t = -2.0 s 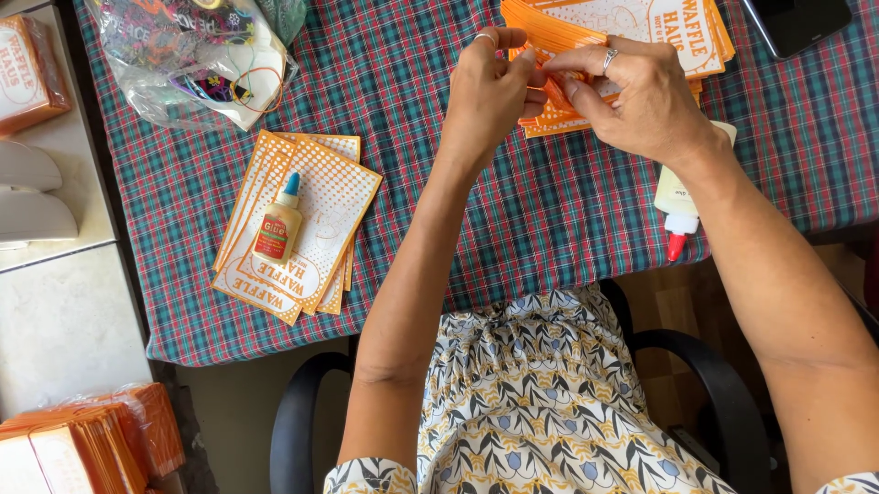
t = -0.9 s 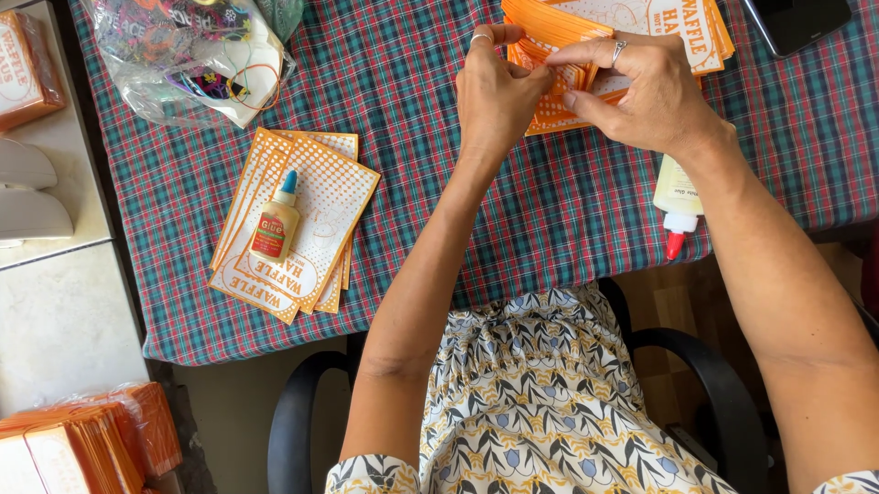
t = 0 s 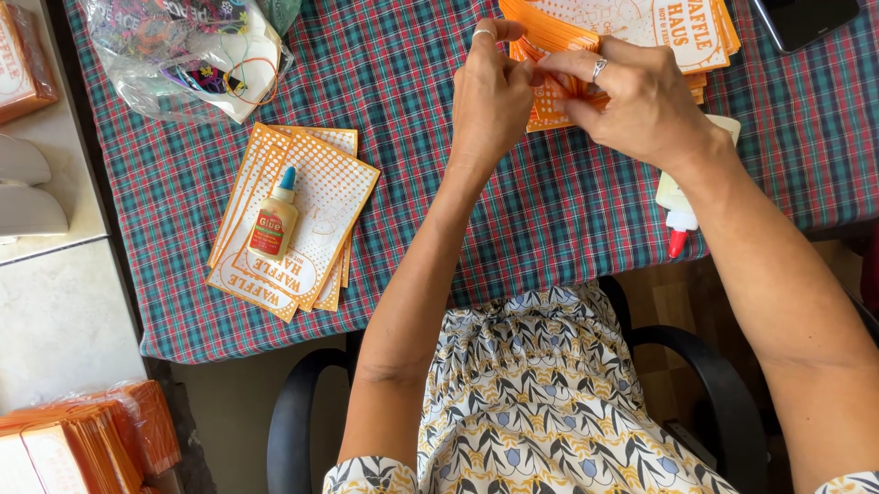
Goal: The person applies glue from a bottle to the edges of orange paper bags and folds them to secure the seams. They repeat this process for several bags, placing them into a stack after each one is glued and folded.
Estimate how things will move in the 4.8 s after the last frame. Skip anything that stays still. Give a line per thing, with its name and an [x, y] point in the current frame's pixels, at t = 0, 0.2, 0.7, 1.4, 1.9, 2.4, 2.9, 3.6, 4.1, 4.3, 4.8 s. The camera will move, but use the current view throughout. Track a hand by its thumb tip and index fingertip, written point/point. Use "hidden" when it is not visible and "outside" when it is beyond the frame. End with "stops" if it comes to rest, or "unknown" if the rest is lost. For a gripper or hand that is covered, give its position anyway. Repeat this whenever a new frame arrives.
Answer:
bunch of orange and white paper bags: [615, 27] [614, 28] [619, 27] [617, 29] [628, 22] [634, 35] [642, 53] [640, 63] [643, 14] [611, 49] [606, 33]
left hand: [521, 63]/[518, 38] [518, 72]/[511, 56] [524, 61]/[505, 34] [521, 48]/[517, 4] [526, 97]/[523, 77] [558, 29]/outside [612, 15]/outside [619, 22]/outside unknown
right hand: [561, 95]/[545, 55] [578, 77]/[543, 56] [570, 83]/[544, 51] [586, 80]/[564, 40] [617, 41]/[584, 32] unknown

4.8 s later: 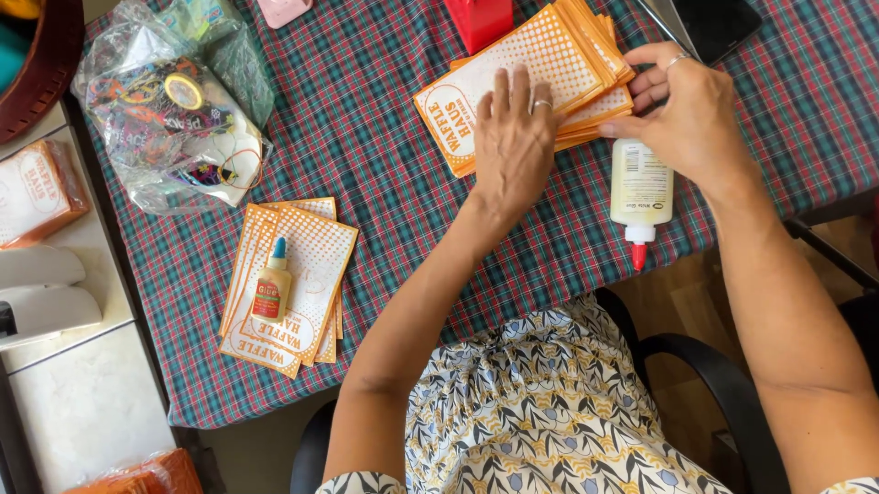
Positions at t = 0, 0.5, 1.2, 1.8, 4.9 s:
large white glue bottle with red tip: [641, 191] [641, 191] [651, 190] [716, 152] [648, 176]
orange and white Waffle Haus paper bag: [515, 82] [509, 92] [475, 149] [489, 210] [457, 261]
orange and white Waffle Haus paper bag: hidden hidden [455, 131] [460, 136] [521, 75]
black smartphone: [707, 19] [707, 19] [707, 19] [707, 19] [585, 52]
left hand: [554, 115]/[538, 81] [542, 119]/[547, 101] [516, 172]/[497, 189] [498, 223]/[494, 238] [541, 135]/[550, 97]
right hand: [600, 133]/[626, 64] [635, 135]/[668, 81] [625, 190]/[683, 129] [730, 163]/[746, 107] [559, 85]/outside

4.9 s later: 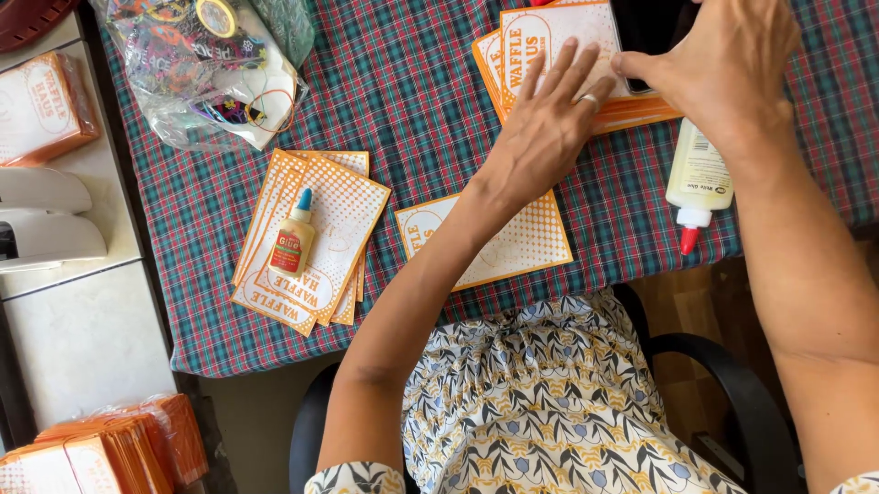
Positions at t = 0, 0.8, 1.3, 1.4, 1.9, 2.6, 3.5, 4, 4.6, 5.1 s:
large white glue bottle with red tip: [700, 172] [698, 168] [699, 154] [661, 161] [608, 165] [619, 198] [514, 266] [562, 215] [631, 197] [631, 197]
orange and white Waffle Haus paper bag: [485, 239] [477, 224] [480, 230] [480, 229] [478, 217] [478, 221] [469, 216] [466, 218] [477, 222] [480, 219]
orange and white Waffle Haus paper bag: [584, 48] [579, 70] stops
black smartphone: [655, 30] [651, 65] stops
left hand: [592, 116]/[609, 76] [482, 251]/[494, 247] [490, 242]/[511, 224] [502, 229]/[502, 198] [526, 257]/[501, 194] [527, 257]/[498, 190] [465, 219]/[493, 218] [461, 242]/[484, 232] [423, 300]/[434, 281] [425, 291]/[434, 268]
right hand: [618, 65]/outside [685, 189]/[739, 139] [698, 174]/[724, 138] [654, 180]/[684, 152] [609, 175]/[634, 156] [617, 214]/[641, 178] [523, 273]/[539, 250] [580, 225]/[600, 181] [596, 210]/[588, 226] [543, 252]/[534, 252]

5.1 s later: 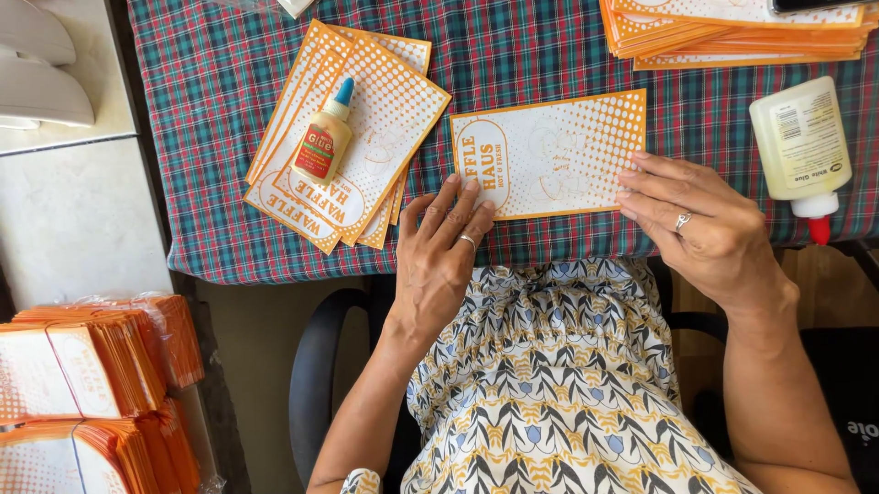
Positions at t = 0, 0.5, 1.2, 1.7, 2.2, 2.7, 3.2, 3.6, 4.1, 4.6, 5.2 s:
orange and white Waffle Haus paper bag: [549, 155] [550, 154] [551, 154] [550, 154] [551, 157] [547, 155] [551, 158] [552, 153] [550, 157] [539, 161] [535, 174]
left hand: [477, 227]/[491, 203] [479, 223]/[489, 197] [488, 218]/[483, 210] [482, 209]/[478, 203] [622, 190]/[611, 136] [455, 177]/[444, 125] [516, 154]/[524, 96] [569, 162]/[540, 113] [592, 200]/[517, 113] [558, 204]/[488, 121] [477, 213]/[398, 155]
right hand: [627, 204]/[619, 202] [624, 204]/[619, 199] [619, 199]/[621, 197] [624, 207]/[630, 134] [636, 205]/[637, 101] [626, 213]/[639, 96] [627, 216]/[641, 96] [617, 179]/[616, 108] [601, 192]/[613, 112] [599, 202]/[616, 110] [516, 297]/[517, 197]

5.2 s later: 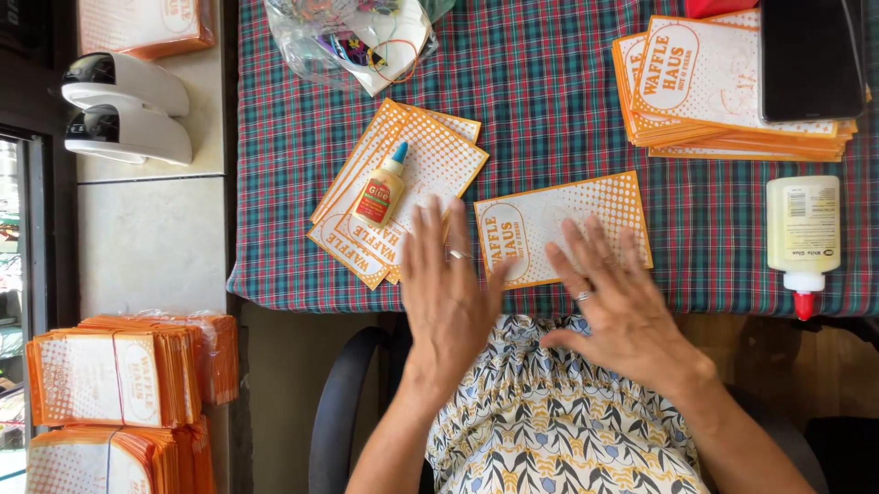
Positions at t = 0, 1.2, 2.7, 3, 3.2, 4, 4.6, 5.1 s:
large white glue bottle with red tip: [803, 233] [803, 233] [803, 233] [803, 233] [803, 233] [803, 233] [841, 207] [728, 191]
orange and white Waffle Haus paper bag: [563, 231] [399, 180] stops
orange and white Waffle Haus paper bag: [735, 71] [735, 71] [574, 205] [577, 202] [577, 199] [573, 199] [560, 220] [559, 217]
left hand: [514, 259]/[452, 205] [416, 200]/[390, 164] [566, 255]/[569, 228] [563, 251]/[567, 230] [558, 240]/[562, 228] [571, 253]/[594, 236] [595, 224]/[581, 207] [608, 240]/[583, 181]
right hand: [543, 338]/[552, 247] [678, 139]/[678, 82] [680, 221]/[679, 198] [692, 223]/[688, 200] [694, 219]/[686, 199] [676, 233]/[640, 209] [829, 213]/[877, 184] [711, 201]/[759, 179]

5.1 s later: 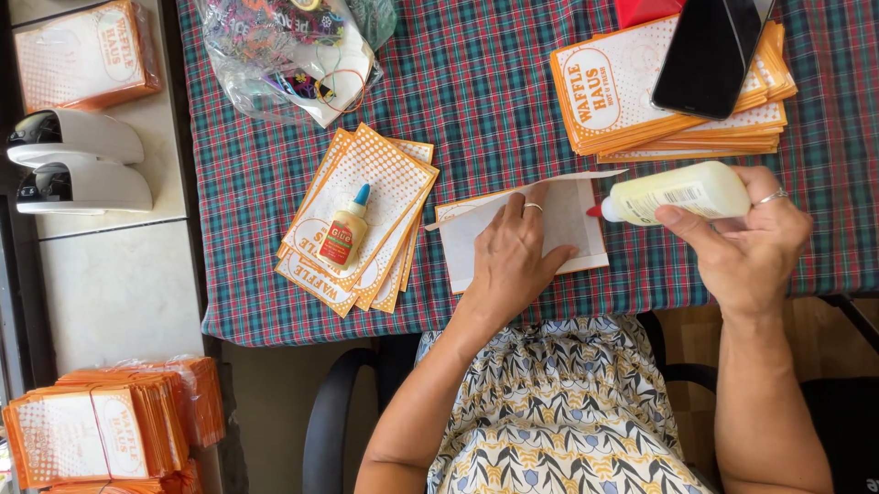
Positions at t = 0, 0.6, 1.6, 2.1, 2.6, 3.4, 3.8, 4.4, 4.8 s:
large white glue bottle with red tip: [676, 195] [674, 200] [595, 272] [639, 246] [683, 245] [766, 244] stops
orange and white Waffle Haus paper bag: [522, 231] [523, 231] [521, 233] [519, 235] [521, 243] [523, 237] [525, 235] [545, 275] [568, 317]
left hand: [572, 248]/[541, 193] [572, 251]/[538, 219] [541, 223]/[543, 226] [535, 234]/[540, 230] [555, 323]/[557, 304] [479, 294]/[491, 277] [476, 288]/[487, 269] [483, 297]/[494, 282] [486, 309]/[492, 293]
right hand: [662, 204]/[705, 179] [662, 208]/[704, 187] [591, 277]/[620, 258] [644, 254]/[679, 216] unknown

